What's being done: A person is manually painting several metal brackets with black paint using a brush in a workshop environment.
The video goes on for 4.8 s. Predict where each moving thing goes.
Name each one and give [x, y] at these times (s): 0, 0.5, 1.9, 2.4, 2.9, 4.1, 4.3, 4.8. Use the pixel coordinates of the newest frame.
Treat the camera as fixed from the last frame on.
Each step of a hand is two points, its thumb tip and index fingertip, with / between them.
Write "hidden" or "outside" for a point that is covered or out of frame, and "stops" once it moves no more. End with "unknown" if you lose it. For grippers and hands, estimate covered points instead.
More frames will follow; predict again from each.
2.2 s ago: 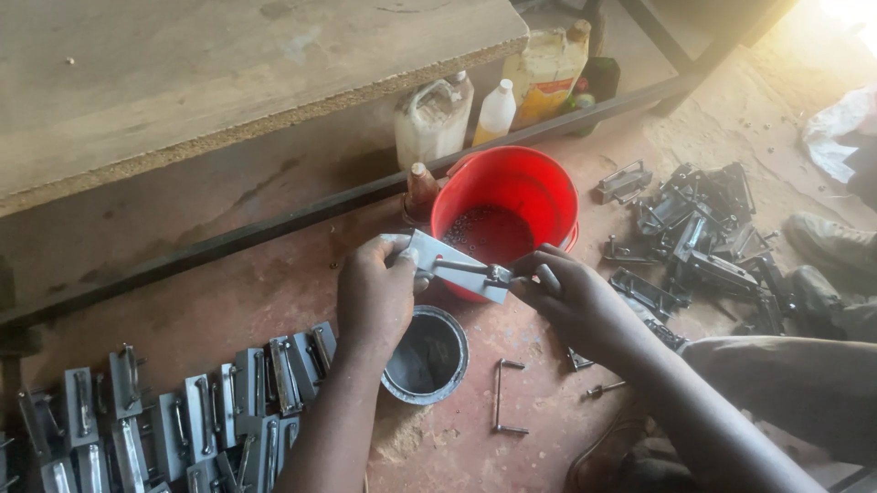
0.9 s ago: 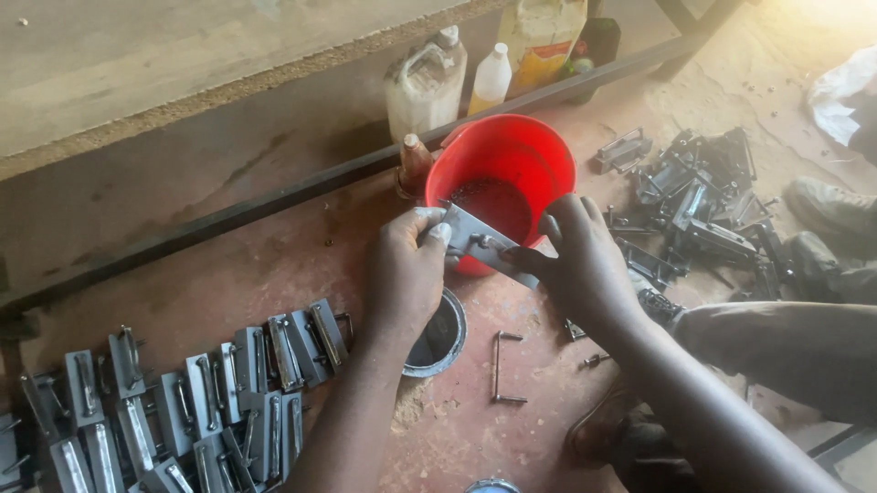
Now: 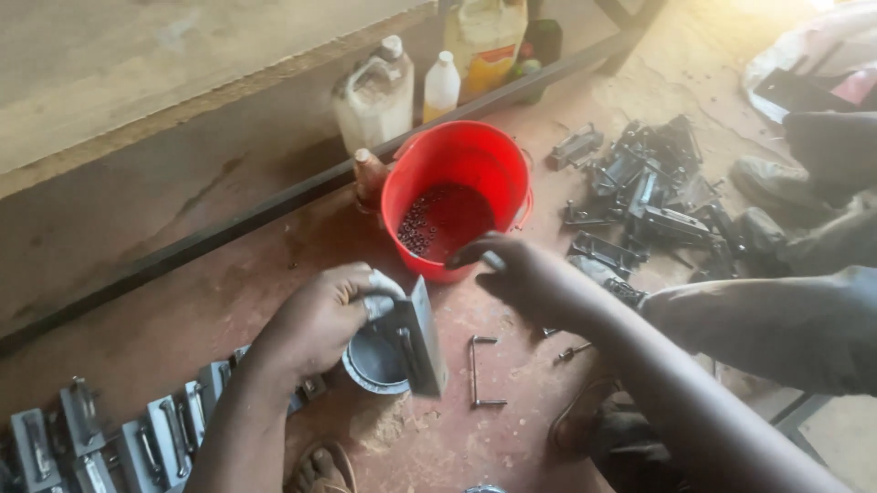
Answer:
grey metal angle bracket: [419, 337] [419, 337] [417, 267] [413, 273] [355, 365] [362, 373] [353, 370] [364, 374]
paint brush: [493, 262] [466, 302] [460, 381] [479, 381] [472, 313] [443, 328] [444, 285] [435, 310]
metal U-bolt: [406, 345] [451, 326] [427, 281] [422, 283] hidden [346, 381] [339, 373] [342, 372]
left hand: [386, 308]/[405, 307] [355, 270]/[361, 249] [432, 280]/[452, 300] [427, 292]/[445, 318] [365, 349]/[326, 386] [381, 340]/[340, 377] [386, 320]/[343, 375] [385, 348]/[368, 372]
right hand: [481, 278]/[457, 260] [451, 323]/[444, 336] [438, 312]/[424, 311] [429, 314]/[417, 325] [470, 293]/[470, 300] [446, 333]/[439, 337] [442, 292]/[435, 290] [441, 315]/[428, 303]

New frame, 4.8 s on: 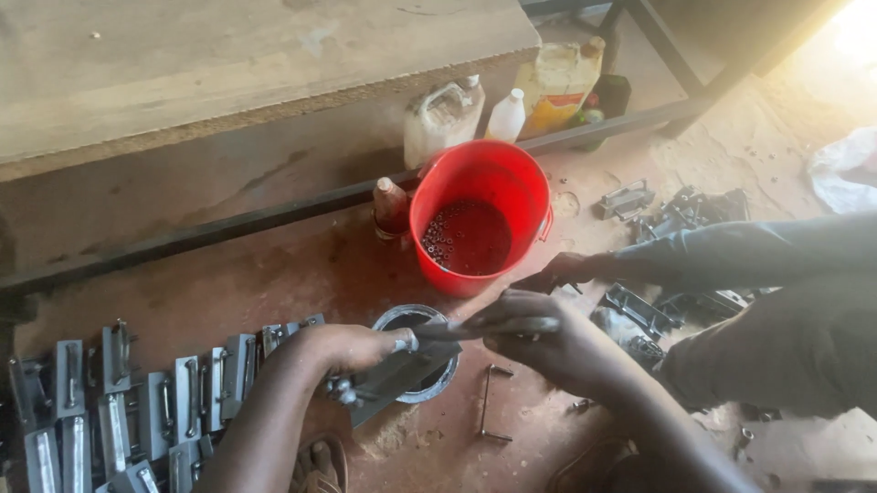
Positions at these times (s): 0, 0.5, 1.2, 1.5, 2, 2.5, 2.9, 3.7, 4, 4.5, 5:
grey metal angle bracket: [397, 377] [399, 370] [437, 334] [465, 292] [469, 274] [399, 246] [400, 241] [405, 251] [411, 244] [408, 248] [418, 266]
paint brush: [482, 329] [528, 302] [537, 282] [616, 235] [621, 223] [542, 259] [529, 265] [573, 316] [543, 363] [489, 400] [624, 334]
metal U-bolt: [377, 369] [381, 368] hidden hidden hidden [419, 233] [419, 224] [410, 283] [416, 280] [413, 259] [431, 307]
metal U-bolt: [485, 401] [485, 401] [485, 401] [485, 401] [485, 401] [485, 401] [485, 401] [485, 401] [485, 401] [488, 376] [588, 249]
left hand: [425, 355]/[399, 376] [427, 357]/[411, 371] [444, 316]/[423, 355] [447, 310]/[449, 306] [465, 305]/[473, 294] [426, 308]/[369, 267] [429, 299]/[368, 255] [389, 258]/[439, 302] [412, 264]/[434, 296] [412, 267]/[410, 290] [447, 316]/[384, 277]
right hand: [487, 335]/[476, 321] [532, 314]/[519, 316] [543, 275]/[534, 284] [634, 224]/[612, 242] [646, 212]/[623, 239] [567, 242]/[557, 265] [536, 258]/[523, 279] [567, 260]/[561, 281] [522, 332]/[526, 339] [478, 403]/[482, 406] [598, 289]/[580, 293]

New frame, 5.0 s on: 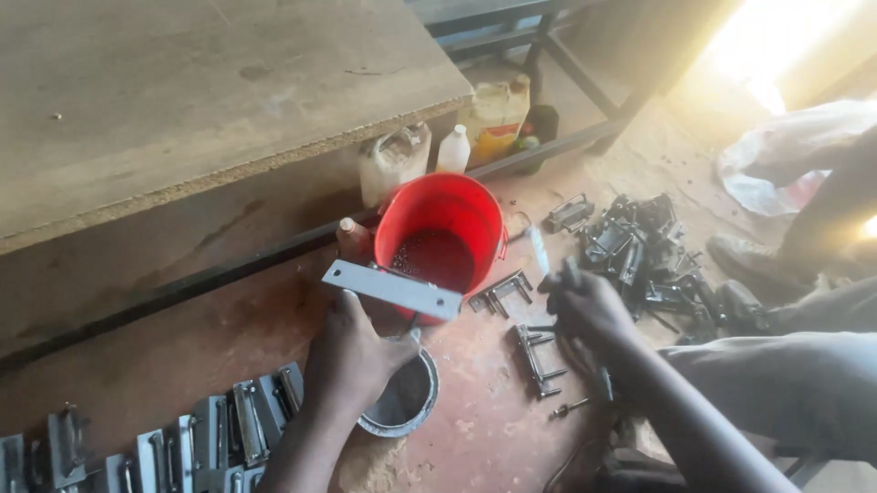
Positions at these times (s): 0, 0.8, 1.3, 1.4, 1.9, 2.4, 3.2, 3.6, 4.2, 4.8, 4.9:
grey metal angle bracket: [392, 289] [441, 317] [434, 317] [437, 317] [438, 323] [435, 327] [437, 328] [443, 315] [462, 326] [468, 335] [465, 336]
paint brush: [582, 329] [546, 322] [532, 332] [531, 335] [513, 345] [497, 312] [511, 334] [535, 317] [544, 327] [543, 332] [541, 335]
metal U-bolt: [408, 326] [440, 356] [432, 353] [434, 354] [433, 357] [429, 361] [435, 355] [438, 353] [452, 364] [455, 373] [451, 375]
metal U-bolt: [540, 256] [491, 265] [463, 275] [461, 279] [451, 293] [459, 302] [460, 324] [475, 290] [504, 307] [501, 317] [499, 320]
left hand: [425, 332]/[361, 304] [445, 369]/[410, 324] [433, 369]/[406, 314] [435, 372]/[410, 320] [434, 373]/[410, 327] [428, 379]/[410, 328] [423, 375]/[406, 321] [439, 362]/[410, 306] [449, 377]/[433, 325] [463, 379]/[433, 327] [461, 382]/[431, 328]
right hand: [554, 291]/[539, 298] [505, 296]/[491, 307] [483, 303]/[480, 316] [485, 310]/[478, 321] [469, 316]/[473, 335] [467, 322]/[482, 328] [468, 345]/[476, 337] [474, 309]/[479, 299] [479, 268]/[463, 292] [479, 292]/[464, 307] [477, 298]/[462, 308]

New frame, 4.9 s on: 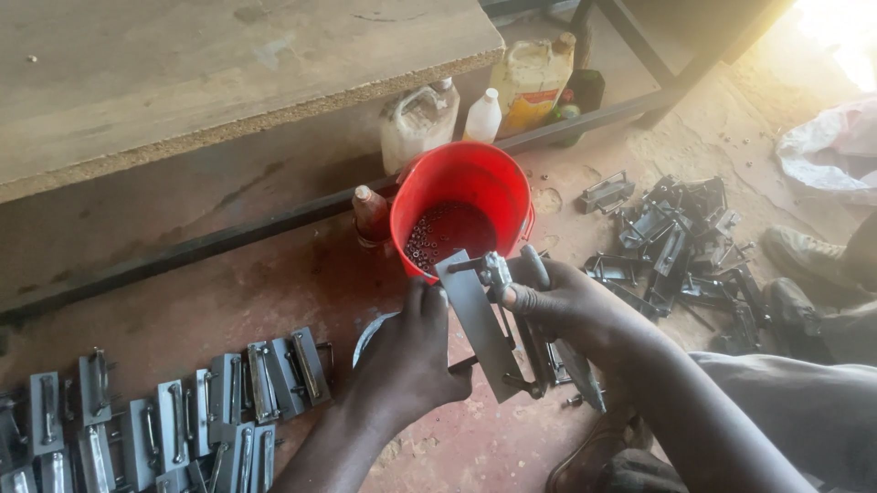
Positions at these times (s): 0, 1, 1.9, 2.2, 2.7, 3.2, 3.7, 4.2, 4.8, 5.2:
grey metal angle bracket: [480, 325] [461, 294] [463, 302] [460, 311] [460, 309] [461, 317] [463, 313] [456, 315] [461, 317] [420, 332]
paint brush: [565, 337] [576, 343] [555, 352] [551, 345] [542, 339] [540, 341] [506, 313] [494, 317] [571, 352] [585, 314]
metal U-bolt: [462, 364] [450, 341] [450, 343] [449, 350] [449, 348] [451, 355] hidden hidden hidden hidden
metal U-bolt: [515, 320] [472, 283] [467, 292] [466, 303] [465, 306] [465, 315] [451, 303] [445, 311] [467, 306] [430, 317]
left hand: [472, 373]/[443, 313] [464, 351]/[427, 285] [450, 352]/[419, 289] [458, 354]/[420, 298] [461, 354]/[422, 299] [459, 362]/[422, 307] [462, 351]/[426, 301] [448, 363]/[423, 301] [468, 373]/[421, 294] [416, 372]/[381, 329]
right hand: [494, 290]/[477, 296] [492, 324]/[475, 311] [463, 328]/[473, 306] [465, 333]/[482, 307] [461, 338]/[484, 309] [465, 319]/[494, 314] [450, 337]/[489, 310] [439, 345]/[482, 315] [485, 286]/[513, 310] [564, 316]/[581, 316]

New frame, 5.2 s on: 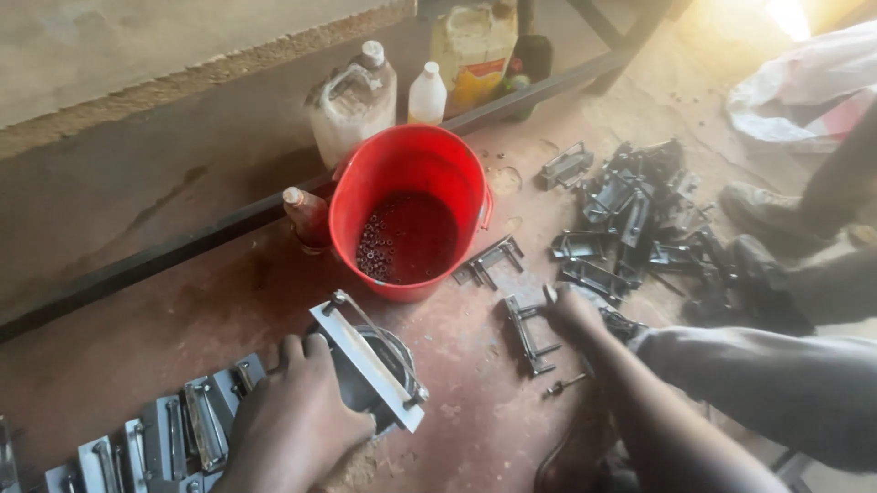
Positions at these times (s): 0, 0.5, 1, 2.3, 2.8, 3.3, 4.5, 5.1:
grey metal angle bracket: [367, 366] [371, 376] [392, 353] [402, 300] [452, 332] [465, 349] [394, 322] [467, 379]
paint brush: [555, 304] hidden hidden outside hidden hidden [548, 402] [529, 400]
metal U-bolt: [378, 345] [386, 354] [408, 333] [410, 294] [461, 326] [470, 348] [400, 317] [473, 368]
bare metal angle bracket: [522, 336] [511, 320] [443, 438] outside hidden hidden [524, 371] outside
metal U-bolt: [530, 338] [521, 314] hidden [439, 424] stops
left hand: [366, 417]/[320, 368] [386, 419]/[330, 373] [392, 402]/[350, 351] [403, 373]/[346, 291] [442, 404]/[401, 317] [457, 422]/[417, 331] [398, 395]/[350, 322] [447, 444]/[427, 344]
right hand: [534, 309]/[551, 307] [525, 340]/[520, 339] [438, 422]/[443, 417] outside unknown

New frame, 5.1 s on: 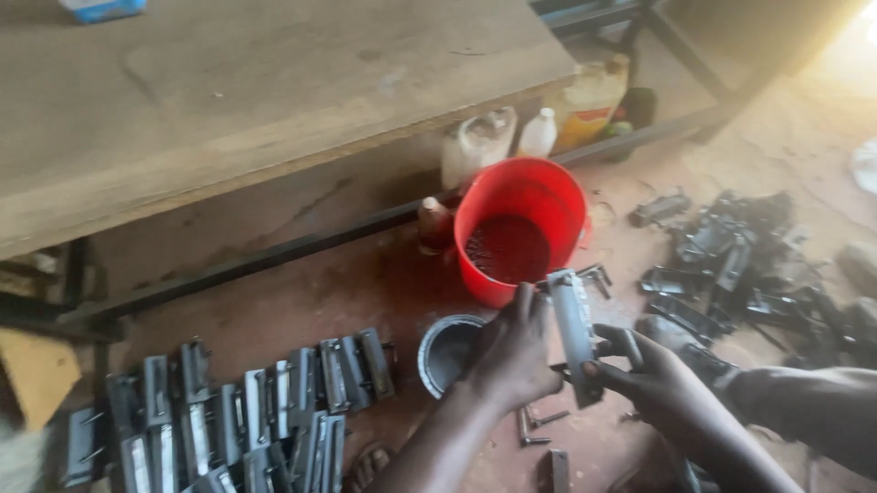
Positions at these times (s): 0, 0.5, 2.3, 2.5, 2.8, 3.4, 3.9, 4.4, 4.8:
grey metal angle bracket: [574, 338] [586, 375] [235, 330] [236, 347] stops
paint brush: [630, 349] [619, 362] hidden hidden [569, 351] [572, 387] [574, 416] [565, 373] [478, 351]
metal U-bolt: [581, 329] hidden [241, 330] [238, 345] stops
bare metal angle bracket: [559, 471] [559, 471] [559, 471] [559, 471] [559, 471] [567, 471] [576, 365] [560, 295] [421, 242]
left hand: [555, 382]/[547, 304] [549, 368]/[529, 353] [236, 324]/[215, 343] [266, 353]/[247, 357] [379, 355]/[362, 339] [518, 354]/[509, 345] [510, 287]/[489, 326] [522, 300]/[528, 318] [400, 258]/[405, 254]
right hand: [585, 366]/[578, 333] [585, 374]/[618, 384] unknown

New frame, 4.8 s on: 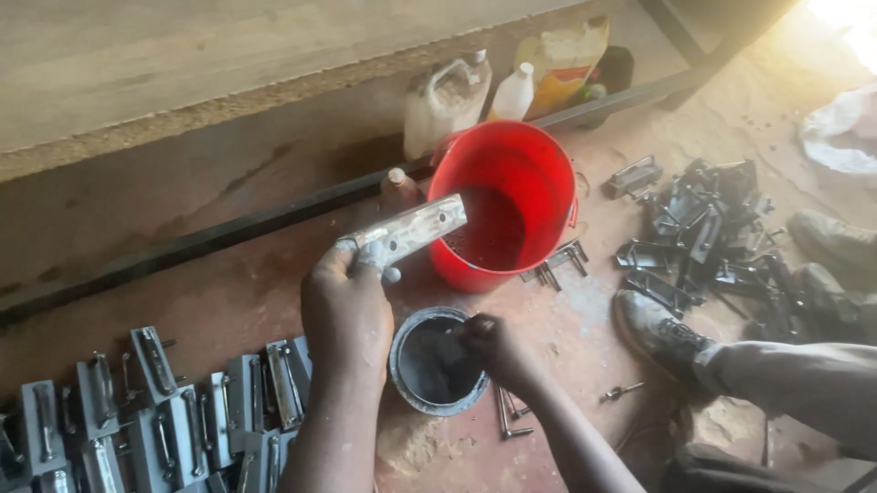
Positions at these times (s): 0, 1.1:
paint brush: [459, 349] [538, 327]
bare metal angle bracket: [406, 233] [422, 241]
right hand: [458, 337]/[461, 336] [589, 290]/[558, 320]

